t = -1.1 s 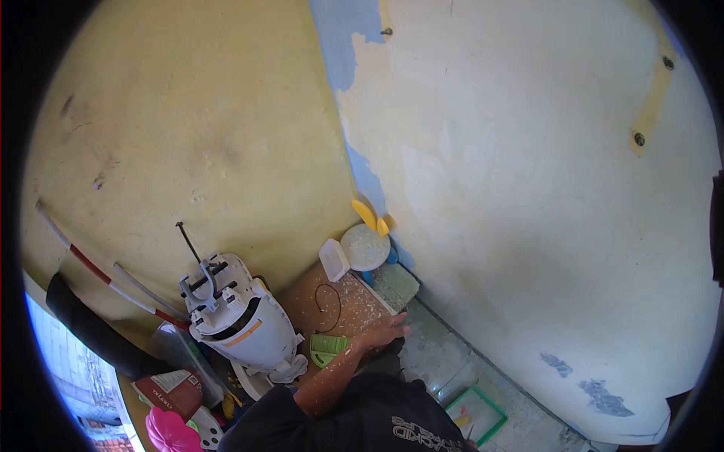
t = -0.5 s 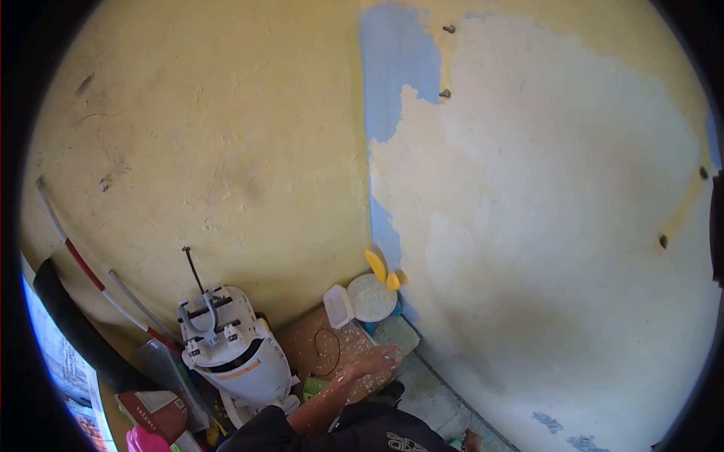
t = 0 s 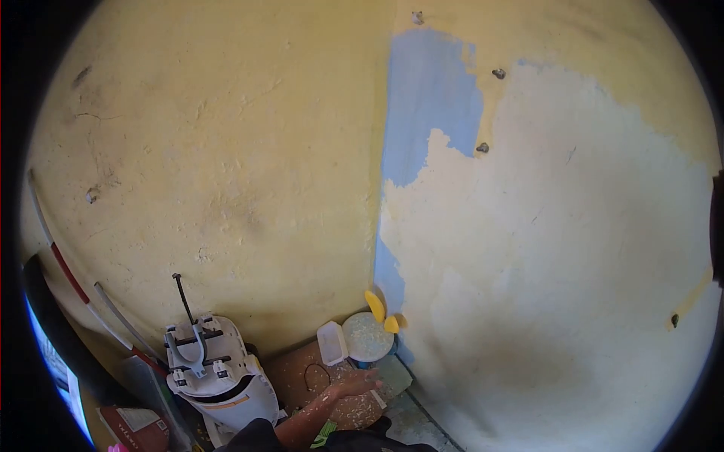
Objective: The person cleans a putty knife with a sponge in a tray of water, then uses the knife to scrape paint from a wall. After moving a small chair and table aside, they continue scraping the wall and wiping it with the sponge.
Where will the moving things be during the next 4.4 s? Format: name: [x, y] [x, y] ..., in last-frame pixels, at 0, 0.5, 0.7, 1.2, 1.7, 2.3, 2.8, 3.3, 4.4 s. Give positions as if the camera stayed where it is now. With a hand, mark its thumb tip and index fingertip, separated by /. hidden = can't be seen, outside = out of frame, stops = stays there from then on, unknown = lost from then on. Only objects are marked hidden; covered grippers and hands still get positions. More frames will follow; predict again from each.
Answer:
metal putty knife: hidden hidden hidden [474, 444] [447, 378] [403, 292] [405, 273] stops
left hand: [382, 384]/[376, 369] [391, 405]/[381, 389] [384, 422]/[375, 406] [380, 437]/[368, 423] [417, 372]/[406, 357] [409, 301]/[401, 292] [409, 278]/[404, 274] stops
right hand: [453, 446]/[457, 450] [469, 447]/[468, 451] [474, 447]/[472, 451] [474, 449]/outside [452, 390]/[444, 398] [411, 304]/[403, 316] [413, 290]/[402, 300] [405, 289]/[396, 294] [411, 296]/[402, 300]

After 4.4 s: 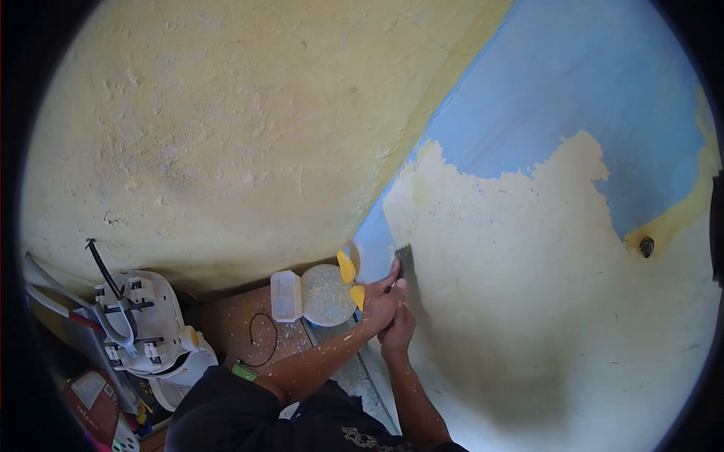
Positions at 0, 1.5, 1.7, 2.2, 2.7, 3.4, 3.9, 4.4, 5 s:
metal putty knife: [402, 267] [392, 256] [399, 271] [394, 336] [419, 370] [408, 393] [407, 395] [403, 395] [401, 404]
white rectangular plastic container: [286, 296] [286, 296] [286, 296] [286, 296] [286, 296] [280, 297] [226, 342] stops
left hand: [404, 286]/[398, 268] [395, 272]/[389, 259] [399, 283]/[392, 268] [315, 308]/[316, 303] [339, 336]/[335, 330] [293, 315]/[287, 307] [254, 350]/[250, 348] [317, 307]/[305, 307] [303, 301]/[304, 294]
right hand: [401, 306]/[387, 303] [400, 285]/[387, 302] [396, 296]/[379, 306] [397, 352]/[389, 359] [420, 390]/[411, 396] [412, 409]/[407, 418] [411, 409]/[407, 418] [408, 408]/[403, 418] [404, 416]/[400, 425]

